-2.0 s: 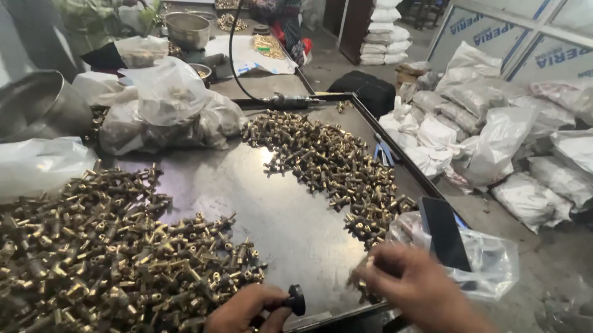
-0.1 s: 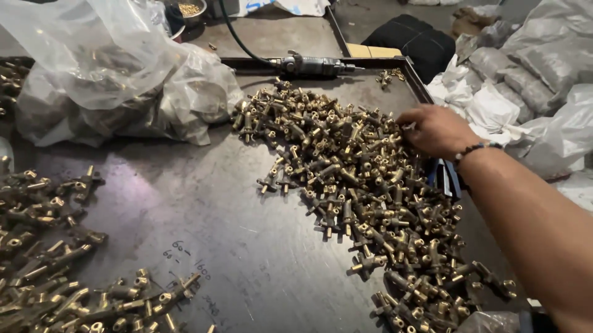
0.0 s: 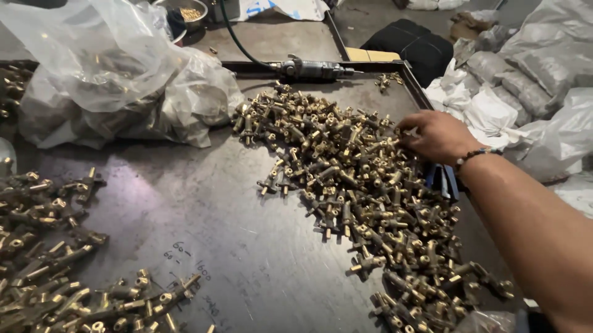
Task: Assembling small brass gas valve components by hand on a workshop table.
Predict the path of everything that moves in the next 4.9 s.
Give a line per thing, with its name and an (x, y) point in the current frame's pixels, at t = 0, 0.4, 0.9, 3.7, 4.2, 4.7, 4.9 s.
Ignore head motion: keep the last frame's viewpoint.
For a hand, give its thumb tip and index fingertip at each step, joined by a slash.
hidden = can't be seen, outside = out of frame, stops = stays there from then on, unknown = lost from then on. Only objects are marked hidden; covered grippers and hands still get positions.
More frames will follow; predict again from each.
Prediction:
brass gas valve: (405, 134) (409, 171) outside (423, 102) hidden hidden hidden
brass gas valve: hidden hidden hidden hidden hidden (355, 299) (353, 322)
right hand: (403, 142)/(398, 130) (399, 176)/(407, 162) outside (435, 106)/(457, 86) (388, 241)/(386, 217) (352, 312)/(352, 288) outside/(350, 305)

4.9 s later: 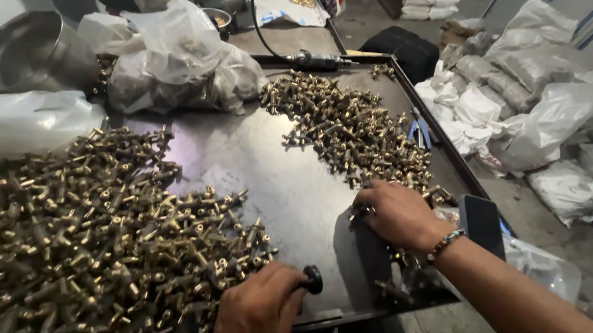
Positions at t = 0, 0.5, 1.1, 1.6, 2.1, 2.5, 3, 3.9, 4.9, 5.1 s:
black round knob: (312, 279) (308, 275) (334, 273) (328, 261) (341, 277) (343, 285) (337, 288) (328, 308) (355, 315) (355, 317)
brass gas valve: (360, 213) (347, 252) (350, 280) (351, 270) (353, 280) (353, 286) (350, 287) (352, 312) (368, 315) (372, 315)
left hand: (302, 294)/(301, 280) (297, 288)/(294, 275) (321, 284)/(321, 271) (318, 273)/(320, 257) (325, 288)/(327, 271) (327, 294)/(333, 280) (321, 293)/(323, 279) (313, 304)/(318, 295) (328, 325)/(337, 312) (333, 323)/(336, 308)
right hand: (365, 218)/(358, 203) (355, 258)/(349, 248) (367, 266)/(353, 276) (368, 259)/(353, 264) (364, 264)/(349, 270) (362, 270)/(348, 279) (356, 291)/(347, 282) (353, 323)/(349, 306) (372, 320)/(363, 317) (378, 324)/(368, 316)

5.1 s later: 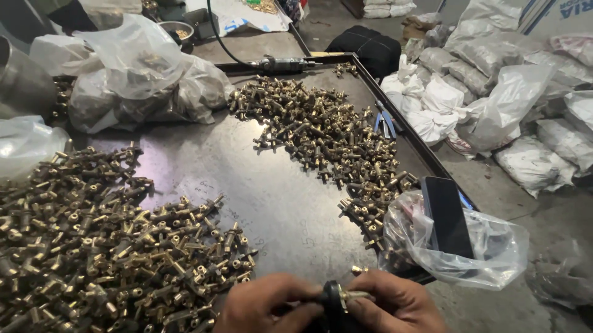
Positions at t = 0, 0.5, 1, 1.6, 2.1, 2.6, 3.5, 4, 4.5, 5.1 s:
black round knob: (332, 299) (336, 294) (339, 304) (342, 309) (330, 309) (337, 303) (296, 291) (293, 297) (295, 296) (293, 291)
brass gas valve: (351, 297) (355, 296) (359, 303) (363, 311) (349, 310) (354, 304) (325, 239) hidden hidden hidden
brass gas valve: hidden hidden hidden hidden hidden hidden hidden hidden (323, 242) (308, 257)
brass gas valve: hidden hidden hidden hidden hidden hidden hidden (339, 209) (302, 233) (302, 233)
left hand: (311, 308)/(313, 293) (317, 303)/(318, 286) (321, 312)/(319, 296) (324, 316)/(321, 296) (314, 309)/(315, 294) (313, 317)/(319, 304) (283, 298)/(278, 288) (283, 304)/(278, 295) (286, 303)/(282, 295) (282, 301)/(279, 286)
right hand: (356, 304)/(347, 298) (360, 298)/(349, 292) (366, 310)/(361, 303) (365, 318)/(359, 307) (359, 324)/(354, 300) (364, 307)/(358, 302) (342, 254)/(329, 239) (341, 216)/(353, 205) (320, 243)/(324, 226) (319, 266)/(317, 255)

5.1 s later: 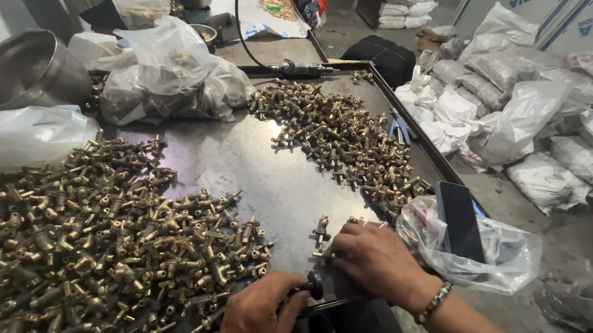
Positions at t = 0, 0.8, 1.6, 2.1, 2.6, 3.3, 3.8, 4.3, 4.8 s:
black round knob: (314, 285) (330, 268) (334, 278) (301, 268) (306, 276) (318, 257) (325, 261) (325, 268) (324, 282)
brass gas valve: (327, 254) (347, 272) (350, 281) (350, 230) hidden hidden hidden hidden hidden
brass gas valve: (321, 232) (321, 232) (321, 232) (321, 232) (323, 228) (342, 252) (340, 259) (344, 265) (343, 282)
left hand: (303, 294)/(301, 280) (317, 276)/(319, 262) (317, 291)/(321, 278) (295, 280)/(291, 269) (297, 285)/(293, 272) (307, 269)/(304, 256) (316, 272)/(313, 257) (310, 276)/(313, 266) (312, 292)/(313, 276)
right hand: (337, 263)/(336, 252) (353, 273)/(340, 279) (360, 276)/(355, 289) (361, 237)/(347, 228) (334, 230)/(330, 224) (357, 243)/(343, 241) (349, 254)/(337, 256) (346, 273)/(337, 269) (346, 283)/(338, 288)

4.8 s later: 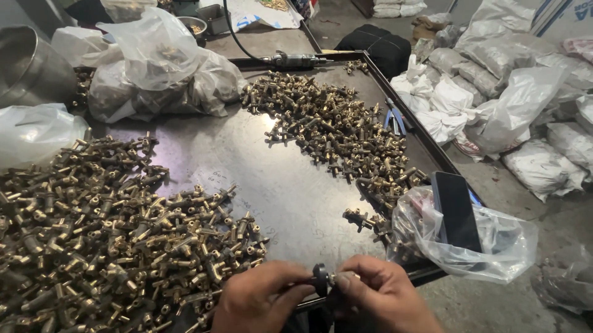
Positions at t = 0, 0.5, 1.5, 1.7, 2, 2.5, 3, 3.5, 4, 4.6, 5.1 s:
black round knob: (321, 279) (297, 264) (305, 272) (306, 264) (309, 264) (315, 281) (331, 274) (330, 280) (292, 265) (302, 274) (317, 263)
brass gas valve: (340, 278) (334, 248) hidden hidden hidden hidden hidden hidden hidden hidden hidden
brass gas valve: (356, 218) (356, 218) (343, 209) (335, 243) (337, 256) (332, 279) (347, 272) (351, 276) hidden hidden hidden
brass gas valve: (378, 269) (378, 269) (378, 269) (378, 269) (378, 269) (378, 269) (378, 269) (378, 269) (378, 269) (375, 261) (337, 266)
left hand: (309, 291)/(309, 274) (294, 277)/(288, 266) (298, 282)/(293, 271) (297, 276)/(293, 264) (300, 275)/(296, 262) (303, 278)/(305, 274) (317, 286)/(319, 271) (316, 291)/(314, 274) (285, 276)/(280, 264) (295, 284)/(290, 273) (307, 272)/(305, 259)
right hand: (344, 280)/(335, 284) (340, 245)/(336, 260) (341, 220)/(348, 216) (342, 245)/(338, 241) (348, 259)/(340, 251) (342, 286)/(336, 274) (355, 272)/(347, 270) (359, 285)/(350, 271) (332, 211)/(319, 176) (380, 273)/(379, 254) (343, 275)/(334, 259)

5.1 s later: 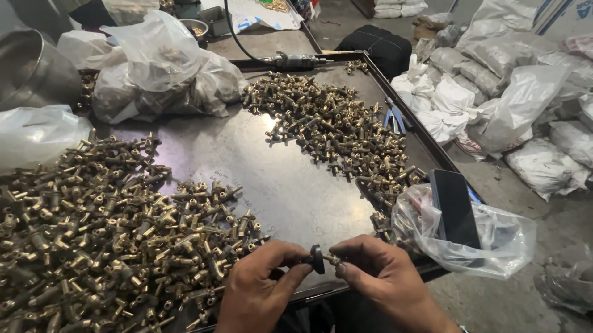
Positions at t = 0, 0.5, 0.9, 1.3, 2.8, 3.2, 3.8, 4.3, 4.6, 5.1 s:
black round knob: (317, 259) (322, 275) (325, 268) (325, 276) hidden hidden (294, 262) (290, 261) (290, 259) (308, 268)
brass gas valve: (336, 262) (336, 276) (343, 268) (341, 276) hidden hidden hidden hidden hidden hidden
handful of brass gas valves: hidden hidden hidden hidden (330, 129) (331, 166) (319, 234) (324, 238) stops
brass gas valve: hidden hidden hidden hidden hidden hidden (312, 167) (316, 166) (316, 206) (329, 266)
left hand: (307, 268)/(305, 256) (310, 274)/(313, 268) (315, 278)/(316, 263) (309, 285)/(311, 271) unknown
right hand: (342, 271)/(333, 255) (341, 282)/(339, 265) (347, 276)/(342, 256) (346, 282)/(337, 275) (313, 138)/(321, 113) (312, 171)/(316, 151) (305, 255)/(301, 232) (316, 173)/(328, 166) (326, 215)/(320, 204) (338, 273)/(329, 259)

